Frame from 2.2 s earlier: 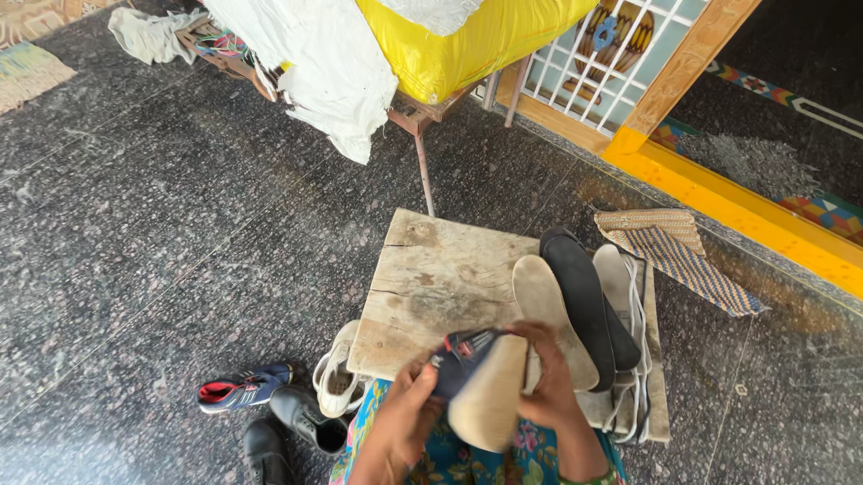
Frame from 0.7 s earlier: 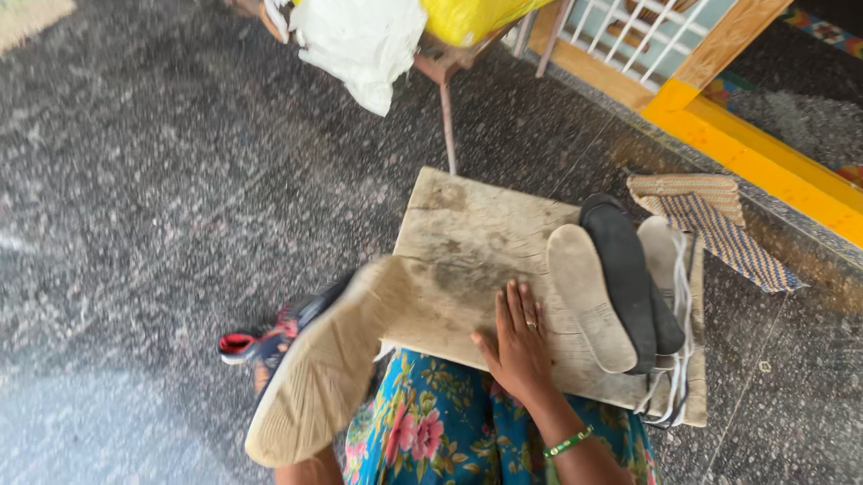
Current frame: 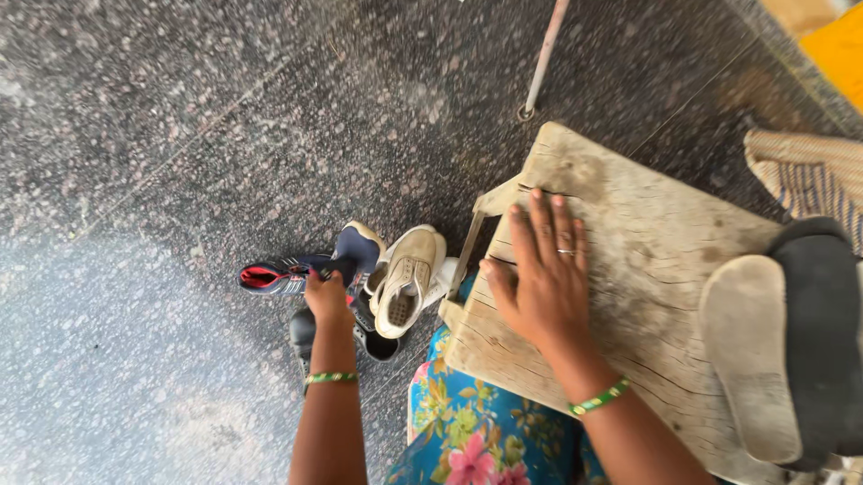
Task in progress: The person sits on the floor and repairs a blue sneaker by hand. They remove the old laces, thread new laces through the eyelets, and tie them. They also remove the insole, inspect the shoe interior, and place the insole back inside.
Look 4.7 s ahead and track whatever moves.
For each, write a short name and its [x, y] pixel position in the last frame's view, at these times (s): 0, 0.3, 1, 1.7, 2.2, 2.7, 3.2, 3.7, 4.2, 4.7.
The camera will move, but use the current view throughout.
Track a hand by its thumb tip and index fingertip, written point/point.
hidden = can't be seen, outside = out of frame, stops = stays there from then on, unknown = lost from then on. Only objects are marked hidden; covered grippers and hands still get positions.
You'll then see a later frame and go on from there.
navy sneaker with red lining: [348, 263] [377, 214] stops
navy sneaker with red lining: [280, 276] [280, 276] [280, 276] [280, 276] [280, 276] [280, 276] [290, 280] [270, 291] [351, 348] [684, 356]
navy shoelace: hidden hidden hidden hidden hidden hidden hidden [239, 207] [338, 221] [587, 256]
left hand: [338, 267]/[333, 263] [346, 255]/[343, 259] [364, 331]/[368, 327] [395, 361]/[386, 350] [333, 299]/[318, 290] [294, 282]/[280, 271] [309, 304]/[292, 294] [262, 316]/[262, 318] [328, 400]/[314, 403] [634, 389]/[635, 367]
right hand: [487, 263]/[516, 208] [490, 266]/[521, 209] [491, 266]/[517, 210] [491, 256]/[518, 201] [490, 238]/[517, 192] [492, 231]/[520, 190] [496, 238]/[523, 195] [508, 249]/[541, 202] [527, 391]/[490, 359] [671, 356]/[644, 314]

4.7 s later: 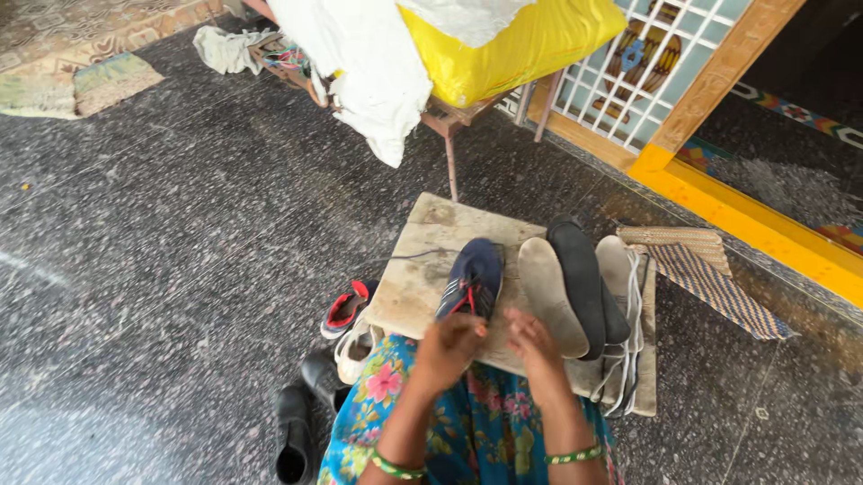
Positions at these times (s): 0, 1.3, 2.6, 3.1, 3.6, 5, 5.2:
navy sneaker with red lining: [471, 286] [513, 348] [512, 350] [510, 364] [518, 369] [516, 361] [514, 362]
navy shoelace: [431, 253] [473, 272] [487, 281] [490, 287] [485, 292] [526, 337] [519, 334]
left hand: [479, 327]/[480, 317] [499, 330]/[500, 314] [499, 330]/[498, 312] [490, 346]/[515, 322] [508, 341]/[499, 329] [508, 344]/[495, 310] [505, 344]/[492, 312]
right hand: [516, 322]/[511, 309] [516, 344]/[526, 317] [548, 343]/[542, 331] [535, 342]/[532, 341] [555, 332]/[556, 344] [551, 343]/[555, 338] [531, 339]/[534, 332]

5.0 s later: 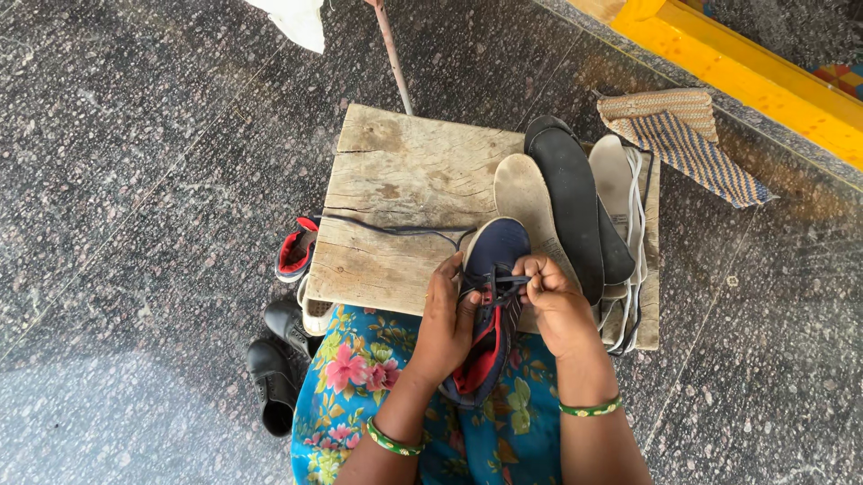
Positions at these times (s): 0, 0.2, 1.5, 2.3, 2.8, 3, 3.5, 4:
navy shoelace: [496, 279] [488, 277] [486, 279] [506, 280] [455, 250] [455, 251] [476, 275] [534, 282]
left hand: [477, 294]/[457, 257] [473, 293]/[455, 258] [509, 340]/[466, 263] [496, 339]/[454, 258] [492, 337]/[458, 257] stops
right hand: [524, 282]/[528, 276] [502, 281]/[505, 274] [514, 269]/[514, 271] [549, 267]/[551, 269] [492, 280]/[502, 268] [495, 270]/[517, 290] [505, 281]/[505, 280] [637, 293]/[642, 273]

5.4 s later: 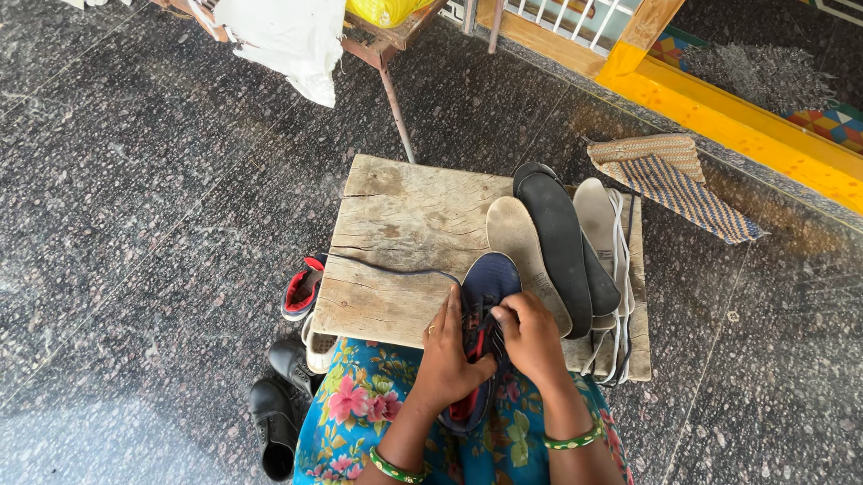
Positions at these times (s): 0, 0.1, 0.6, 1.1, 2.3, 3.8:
navy shoelace: [475, 303] [482, 310] [489, 316] [490, 310] [485, 324] [503, 320]
right hand: [496, 308]/[504, 307] [504, 306]/[507, 307] [533, 314]/[538, 318] [555, 291]/[567, 284] [510, 323]/[496, 315] [535, 304]/[551, 303]

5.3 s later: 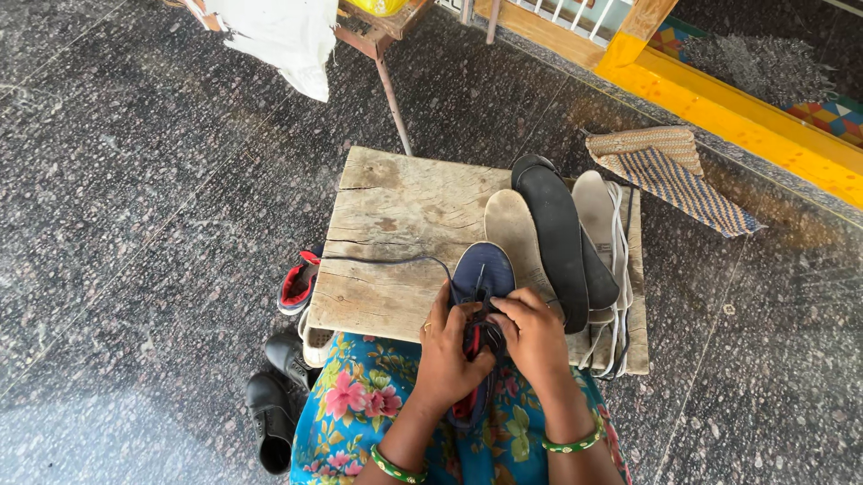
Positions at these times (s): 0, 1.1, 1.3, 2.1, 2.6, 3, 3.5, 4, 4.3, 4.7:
navy shoelace: [475, 294] [448, 278] [477, 321] [448, 287] [446, 290] [450, 290] [449, 290] [490, 312] stops
left hand: [485, 351]/[475, 305] [483, 348]/[461, 295] [485, 347]/[457, 297] [462, 324]/[459, 314] [461, 327]/[458, 319] [461, 325]/[461, 316] [447, 328]/[456, 319] [485, 335]/[453, 305] [477, 336]/[463, 306] [472, 333]/[477, 306]
right hand: [493, 316]/[493, 302] [487, 324]/[495, 298] [485, 329]/[485, 320] [470, 319]/[484, 314] [492, 332]/[482, 320] [486, 315]/[484, 310] [481, 325]/[482, 317] [503, 315]/[503, 308] [501, 326]/[509, 319] [504, 307]/[505, 308]

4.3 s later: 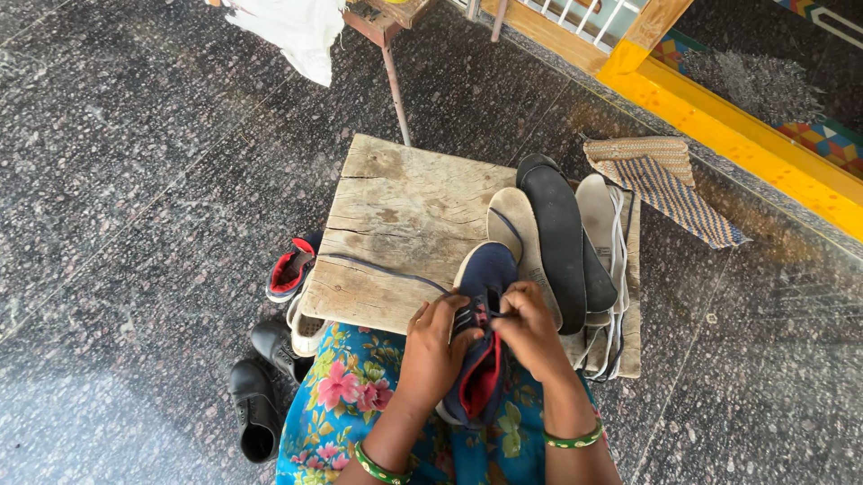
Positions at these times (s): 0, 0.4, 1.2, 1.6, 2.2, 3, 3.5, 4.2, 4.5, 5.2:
navy sneaker with red lining: [480, 331] [479, 335] [478, 337] [478, 338] [481, 339] [499, 346] [489, 347] [492, 342] stops
navy shoelace: [491, 313] [494, 312] [499, 318] [516, 310] [479, 314] [537, 318] [543, 329] [584, 283] stops
left hand: [479, 331]/[466, 300] [472, 328]/[479, 301] [469, 329]/[473, 308] [473, 330]/[475, 308] [472, 331]/[478, 309] [486, 337]/[494, 319] [478, 336]/[484, 319] [488, 338]/[493, 323] [498, 327]/[492, 323] [491, 322]/[487, 320]
right hand: [499, 323]/[508, 316] [505, 304]/[506, 305] [540, 289]/[524, 306] [569, 294]/[569, 306] [492, 316]/[486, 305] [587, 314]/[595, 312] [586, 292]/[602, 281] [504, 334]/[504, 323] [516, 326]/[502, 305] [512, 321]/[505, 306]

